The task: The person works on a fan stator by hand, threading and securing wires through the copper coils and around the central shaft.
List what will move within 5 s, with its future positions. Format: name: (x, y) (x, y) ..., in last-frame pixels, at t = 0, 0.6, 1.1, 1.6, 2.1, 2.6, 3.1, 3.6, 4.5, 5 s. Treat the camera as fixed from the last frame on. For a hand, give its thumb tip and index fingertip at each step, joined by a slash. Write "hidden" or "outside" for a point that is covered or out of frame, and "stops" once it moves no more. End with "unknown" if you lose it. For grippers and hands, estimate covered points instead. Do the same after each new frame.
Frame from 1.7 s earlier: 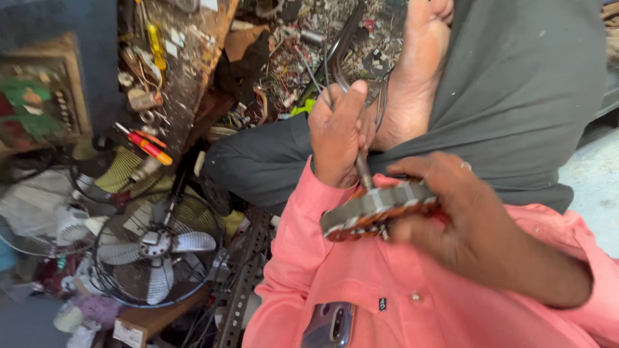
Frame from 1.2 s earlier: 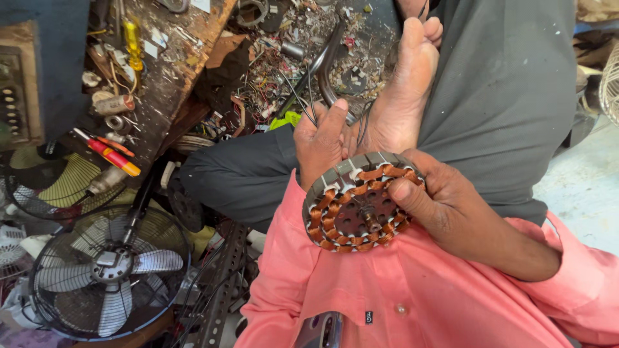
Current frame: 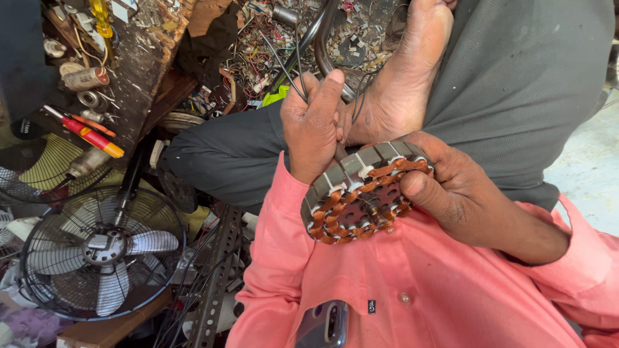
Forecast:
fan stator with copper coils, shaft and lead wires: (366, 190) (375, 199) (393, 197) (420, 179) (413, 176) (382, 162) (363, 140) (356, 133) (349, 130) (344, 130)
left hand: (334, 75)/(316, 105) (329, 73)/(311, 106) (305, 66)/(287, 112) (295, 85)/(287, 109) (270, 154)/(321, 145) (222, 127)/(296, 160) (195, 95)/(265, 132) (181, 86)/(251, 125) (187, 83)/(246, 117) (189, 84)/(243, 112)
right hand: (412, 180)/(383, 169) (422, 194)/(388, 173) (481, 166)/(395, 121) (450, 128)/(415, 116) (452, 135)/(417, 123) (462, 129)/(408, 98) (405, 170)/(396, 160) (396, 167)/(387, 162) (394, 163)/(389, 157) (396, 158)/(395, 157)

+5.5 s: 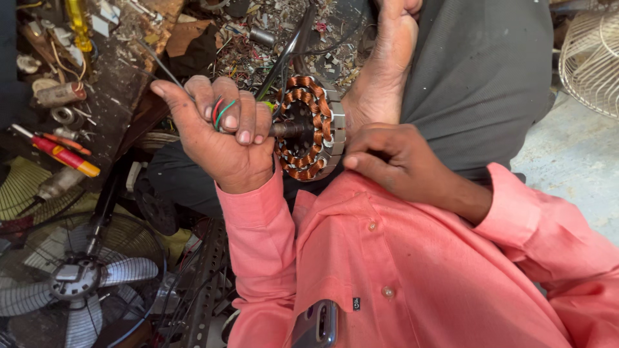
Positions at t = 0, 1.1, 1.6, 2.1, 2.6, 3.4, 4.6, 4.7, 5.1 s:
left hand: (148, 93)/(209, 121) (155, 91)/(210, 116) (166, 95)/(220, 118) (156, 94)/(211, 119) (160, 90)/(210, 120) (156, 91)/(210, 119) (161, 93)/(207, 118) (157, 93)/(203, 118) (151, 91)/(195, 117)
right hand: (348, 159)/(350, 160) (354, 156)/(351, 154) (366, 147)/(363, 146) (354, 152)/(344, 138) (350, 156)/(348, 153) (360, 157)/(353, 152) (357, 142)/(350, 144) (355, 149)/(347, 155) (370, 139)/(361, 142)

